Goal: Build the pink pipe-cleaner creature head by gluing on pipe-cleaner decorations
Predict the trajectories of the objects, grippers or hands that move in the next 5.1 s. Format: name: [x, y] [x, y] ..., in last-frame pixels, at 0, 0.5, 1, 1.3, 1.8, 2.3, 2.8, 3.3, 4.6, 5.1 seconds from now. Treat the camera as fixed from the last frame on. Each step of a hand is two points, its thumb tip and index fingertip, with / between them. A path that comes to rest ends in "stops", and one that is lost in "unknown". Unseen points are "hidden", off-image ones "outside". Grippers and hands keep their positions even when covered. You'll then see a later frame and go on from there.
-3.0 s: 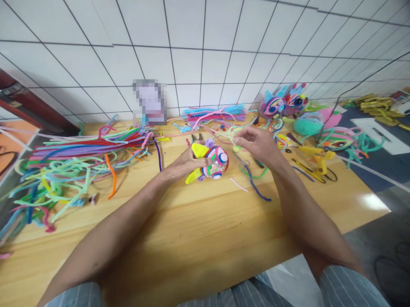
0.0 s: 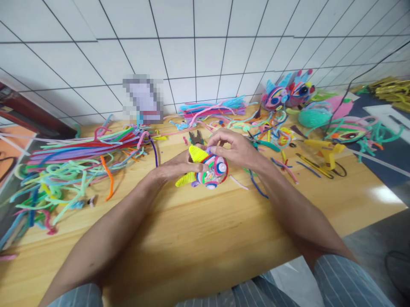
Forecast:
pipe-cleaner creature head with yellow horns: [213, 169] [212, 170] [213, 171] [213, 171] [213, 169] [210, 167] [205, 171] [210, 149] [206, 143] [200, 149]
left hand: [211, 170]/[210, 159] [210, 171]/[210, 161] [210, 173]/[214, 159] [210, 174]/[214, 158] [211, 171]/[211, 159] [206, 165]/[211, 159] [201, 166]/[206, 160] [176, 139]/[204, 139] [207, 159]/[206, 139] [203, 176]/[195, 149]
right hand: [208, 149]/[209, 149] [213, 150]/[214, 152] [214, 153]/[216, 156] [213, 154]/[216, 156] [214, 150]/[213, 148] [215, 149]/[212, 141] [211, 179]/[204, 155] [220, 157]/[221, 130] [228, 136]/[220, 144] [221, 158]/[219, 155]

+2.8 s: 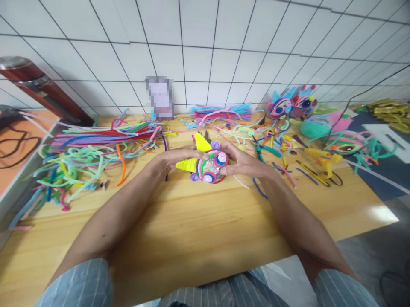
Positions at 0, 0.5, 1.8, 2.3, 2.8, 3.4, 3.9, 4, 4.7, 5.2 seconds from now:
pipe-cleaner creature head with yellow horns: [212, 165] [220, 145] [217, 141] [214, 145] [209, 149] [177, 103] [185, 113] [194, 124] [212, 148] [211, 148]
short green pipe cleaner: hidden hidden hidden hidden hidden hidden hidden hidden [246, 125] [239, 132]
left hand: [210, 160]/[213, 157] [194, 132]/[214, 137] [217, 153]/[216, 137] [214, 167]/[207, 144] [208, 162]/[202, 144] [178, 122]/[171, 93] [182, 124]/[177, 114] [194, 134]/[185, 123] [212, 160]/[204, 145] [210, 160]/[201, 144]
right hand: [218, 173]/[213, 151] [229, 152]/[230, 130] [237, 135]/[227, 143] [231, 152]/[227, 152] [224, 155]/[221, 153] [228, 146]/[225, 147] [218, 145]/[214, 147] [226, 145]/[224, 146] [248, 133]/[246, 128] [243, 139]/[239, 139]

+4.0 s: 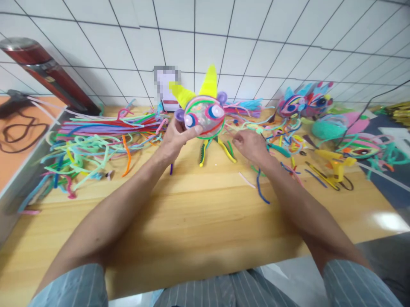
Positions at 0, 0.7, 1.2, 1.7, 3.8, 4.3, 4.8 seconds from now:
pipe-cleaner creature head with yellow horns: [203, 117] [219, 144] stops
short green pipe cleaner: hidden [256, 121] [248, 129] [249, 151] stops
left hand: [203, 128]/[194, 117] [219, 156]/[211, 140] [217, 156]/[207, 139] [216, 156]/[204, 137] [248, 220]/[250, 199] [247, 244]/[255, 230] [238, 218]/[240, 196]
right hand: [233, 142]/[230, 143] [259, 130]/[256, 125] [252, 136]/[248, 136] [280, 168]/[276, 167] unknown

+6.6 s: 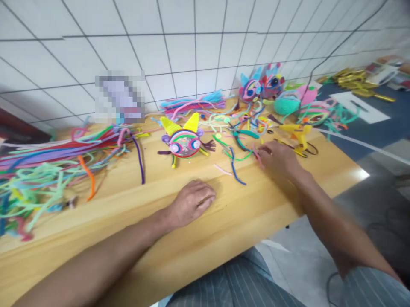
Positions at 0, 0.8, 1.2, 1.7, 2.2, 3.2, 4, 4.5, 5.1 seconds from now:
short blue pipe cleaner: [283, 149] [283, 149] [283, 149] [281, 145] [256, 138] [217, 186] [215, 196] [218, 193] [210, 184]
left hand: [213, 197]/[214, 201] [210, 196]/[214, 199] [211, 196]/[215, 198] [211, 196]/[215, 199] [212, 197]/[214, 201] [206, 187]/[207, 198] [212, 198]/[214, 200] [211, 196]/[213, 197] [206, 187]/[206, 195]
right hand: [259, 151]/[256, 154] [268, 144]/[267, 147] [290, 137]/[287, 135] [295, 148]/[292, 151] [266, 143]/[262, 144] [230, 183]/[226, 186] [221, 196]/[220, 198] [219, 196]/[218, 188] [218, 184]/[214, 184]

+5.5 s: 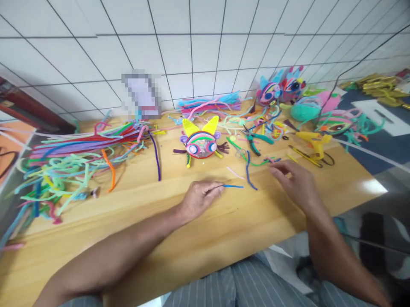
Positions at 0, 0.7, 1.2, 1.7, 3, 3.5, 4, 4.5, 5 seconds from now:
short salmon-pink pipe cleaner: [277, 167] [277, 167] [277, 167] [273, 165] [223, 189] [223, 188] [225, 183] [224, 176] [231, 182]
long dark blue pipe cleaner: [247, 171] [247, 171] [247, 171] [247, 171] [243, 182] [282, 148] [277, 155] stops
long bent green pipe cleaner: [258, 165] [258, 165] [258, 165] [258, 165] [239, 168] [295, 133] [266, 140] [266, 140] hidden
left hand: [224, 188]/[226, 190] [221, 188]/[225, 188] [221, 187]/[224, 184] [224, 192]/[227, 191] [222, 185]/[217, 181] [222, 182]/[220, 184] [221, 183]/[219, 181] [218, 180]/[219, 186] [222, 186]/[224, 177]
right hand: [269, 169]/[267, 170] [282, 169]/[282, 171] [239, 185]/[236, 184] [279, 169]/[277, 172] [231, 167]/[231, 172] [306, 119]/[301, 125] [235, 177]/[234, 164] [231, 172]/[229, 181] [262, 136]/[258, 140]

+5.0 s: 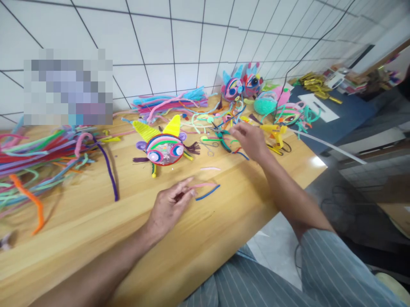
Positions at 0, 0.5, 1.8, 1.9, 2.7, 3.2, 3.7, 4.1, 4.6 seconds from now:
short salmon-pink pipe cleaner: [204, 185] [202, 171] stops
short yellow pipe cleaner: hidden hidden [199, 172] [198, 173] [177, 167] [169, 144] stops
left hand: [194, 192]/[196, 181] [195, 194]/[199, 191] [191, 192]/[188, 203] [191, 192]/[187, 203] [167, 174]/[167, 189] [136, 146]/[131, 142] [144, 146]/[137, 139] [152, 156]/[152, 145] [154, 157]/[156, 146]

